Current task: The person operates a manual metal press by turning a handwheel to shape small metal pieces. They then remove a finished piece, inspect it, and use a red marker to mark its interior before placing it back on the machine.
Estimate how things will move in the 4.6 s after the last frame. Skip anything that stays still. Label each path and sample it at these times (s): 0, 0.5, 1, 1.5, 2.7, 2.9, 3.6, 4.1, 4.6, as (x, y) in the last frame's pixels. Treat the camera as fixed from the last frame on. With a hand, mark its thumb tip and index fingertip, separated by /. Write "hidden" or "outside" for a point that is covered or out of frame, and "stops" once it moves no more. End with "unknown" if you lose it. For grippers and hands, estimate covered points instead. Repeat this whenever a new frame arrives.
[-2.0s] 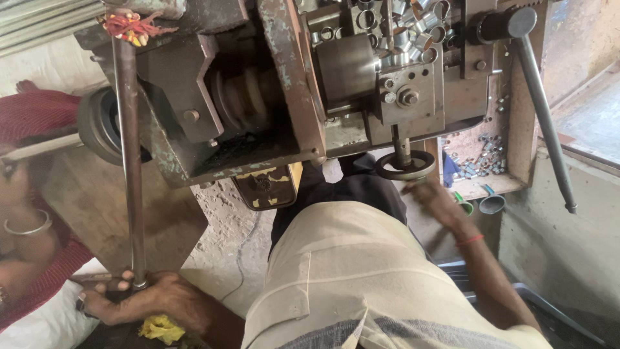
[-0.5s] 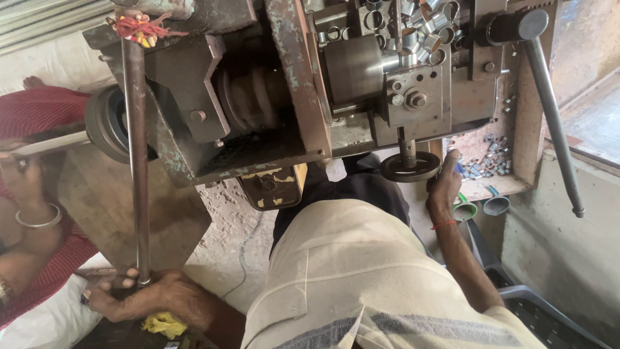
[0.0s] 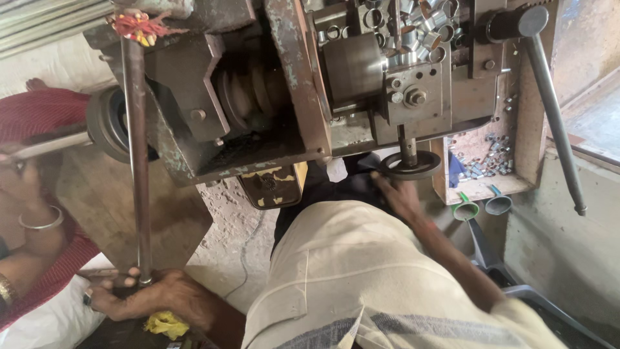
right hand: (382, 176)/(384, 171) (391, 170)/(390, 164) (418, 175)/(416, 163) (447, 158)/(420, 164) (396, 188)/(394, 190) (409, 168)/(400, 164) (402, 180)/(396, 184) (459, 152)/(434, 178) (387, 168)/(388, 164)

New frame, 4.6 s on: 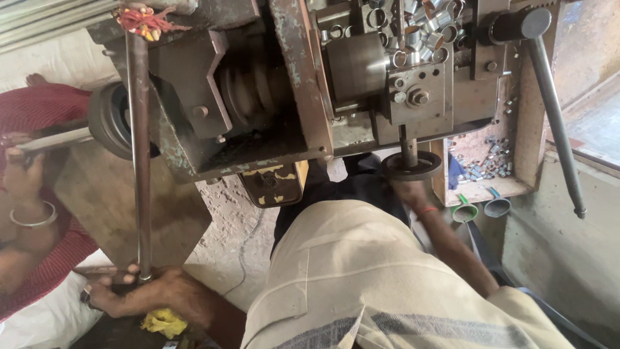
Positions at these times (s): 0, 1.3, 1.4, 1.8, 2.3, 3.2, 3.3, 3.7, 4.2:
right hand: (388, 168)/(389, 164) (430, 167)/(414, 171) (448, 160)/(421, 162) (455, 156)/(432, 180) (387, 167)/(388, 168) (421, 179)/(416, 168) (423, 166)/(420, 160) (450, 163)/(422, 165) (458, 156)/(435, 179)

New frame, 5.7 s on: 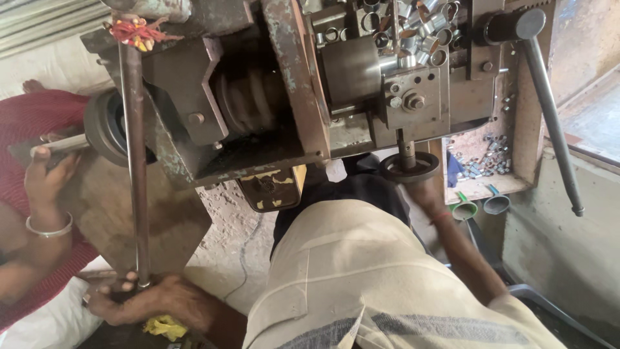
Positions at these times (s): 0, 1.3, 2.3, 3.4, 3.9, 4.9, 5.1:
left hand: (89, 300)/(108, 294) (91, 299)/(108, 294) (101, 299)/(112, 292) (92, 298)/(110, 297) (92, 300)/(112, 297) (115, 299)/(128, 292) (102, 300)/(121, 291)
right hand: (399, 174)/(399, 165) (454, 153)/(430, 176) (402, 173)/(395, 167) (444, 164)/(420, 164) (457, 155)/(433, 178) (395, 172)/(396, 161) (399, 169)/(392, 161)

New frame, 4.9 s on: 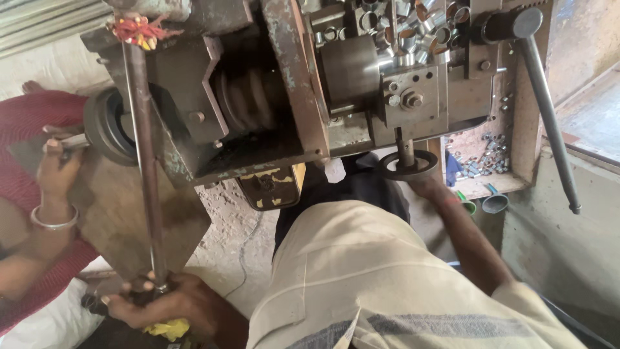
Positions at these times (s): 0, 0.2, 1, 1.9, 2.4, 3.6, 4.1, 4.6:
black handwheel: (408, 164) (411, 165) (413, 168) (414, 167) (413, 163) (407, 151) stops
long steel lever with red thread: (147, 165) (146, 165) (148, 166) (146, 161) (140, 159) (175, 131) stops
small metal ring: hidden hidden hidden hidden hidden hidden (421, 11) (417, 69)
left hand: (118, 296)/(132, 290) (106, 297)/(124, 289) (97, 294)/(115, 291) (98, 295)/(114, 286) (101, 298)/(115, 289) (192, 229)/(209, 225) stops
right hand: (397, 172)/(397, 161) (400, 169)/(394, 161) (453, 160)/(427, 163) (392, 175)/(391, 171) (390, 173)/(383, 167) outside (414, 9)/(421, 0) (429, 69)/(453, 50)

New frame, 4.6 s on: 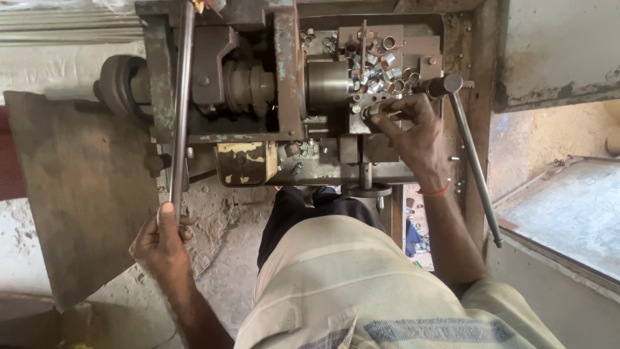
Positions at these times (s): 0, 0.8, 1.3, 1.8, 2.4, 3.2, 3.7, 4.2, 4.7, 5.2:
long steel lever with red thread: (181, 114) (175, 110) (175, 109) (179, 114) (178, 111) (178, 111) (179, 112) (181, 113) (217, 120) (198, 116)
small metal ring: (373, 113) (372, 113) (372, 113) (372, 113) (372, 113) (372, 113) (372, 113) (372, 113) (372, 113) (346, 131)
pile of shiny metal rings: (384, 76) (384, 76) (384, 76) (374, 74) (367, 70) (359, 71) hidden hidden hidden hidden
left hand: (166, 203)/(183, 211) (161, 206)/(176, 216) (162, 207)/(176, 218) (167, 208)/(179, 213) (166, 209)/(181, 216) (166, 210)/(180, 219) (165, 211)/(180, 220) (168, 210)/(179, 216) (192, 204)/(202, 204) (189, 207)/(195, 200)
right hand: (381, 115)/(397, 105) (363, 123)/(389, 83) (400, 107)/(425, 72) (389, 108)/(390, 51) (381, 83)/(378, 52) (372, 78)/(358, 59) (370, 73)/(360, 59) (371, 72)/(362, 66) (426, 86)/(425, 84) (380, 128)/(381, 117)

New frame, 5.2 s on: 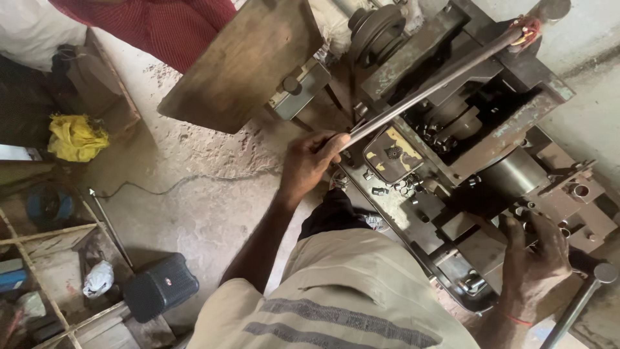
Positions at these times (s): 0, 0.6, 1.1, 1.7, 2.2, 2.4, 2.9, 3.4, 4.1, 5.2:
long steel lever with red thread: (428, 89) (402, 76) (419, 82) (418, 78) (417, 73) (420, 71) (419, 70) (421, 71) (443, 82) (443, 82)
small metal ring: (521, 211) (553, 217) (563, 245) (574, 260) (572, 255) (568, 261) (580, 278) (569, 274) (440, 247) hidden
left hand: (343, 140)/(344, 138) (322, 133)/(319, 135) (326, 134)/(323, 138) (322, 129)/(319, 136) (323, 124)/(316, 135) (323, 125)/(316, 138) (321, 123)/(315, 139) (321, 125)/(315, 141) (393, 252)/(416, 221) (366, 220)/(367, 209)
right hand: (517, 229)/(530, 223) (496, 220)/(522, 203) (495, 247)/(507, 223) (500, 252)/(504, 232) (487, 242)/(537, 224) (499, 256)/(513, 235) (529, 270)/(504, 260) (518, 267)/(498, 258) (401, 246)/(401, 237) (470, 224)/(485, 220)

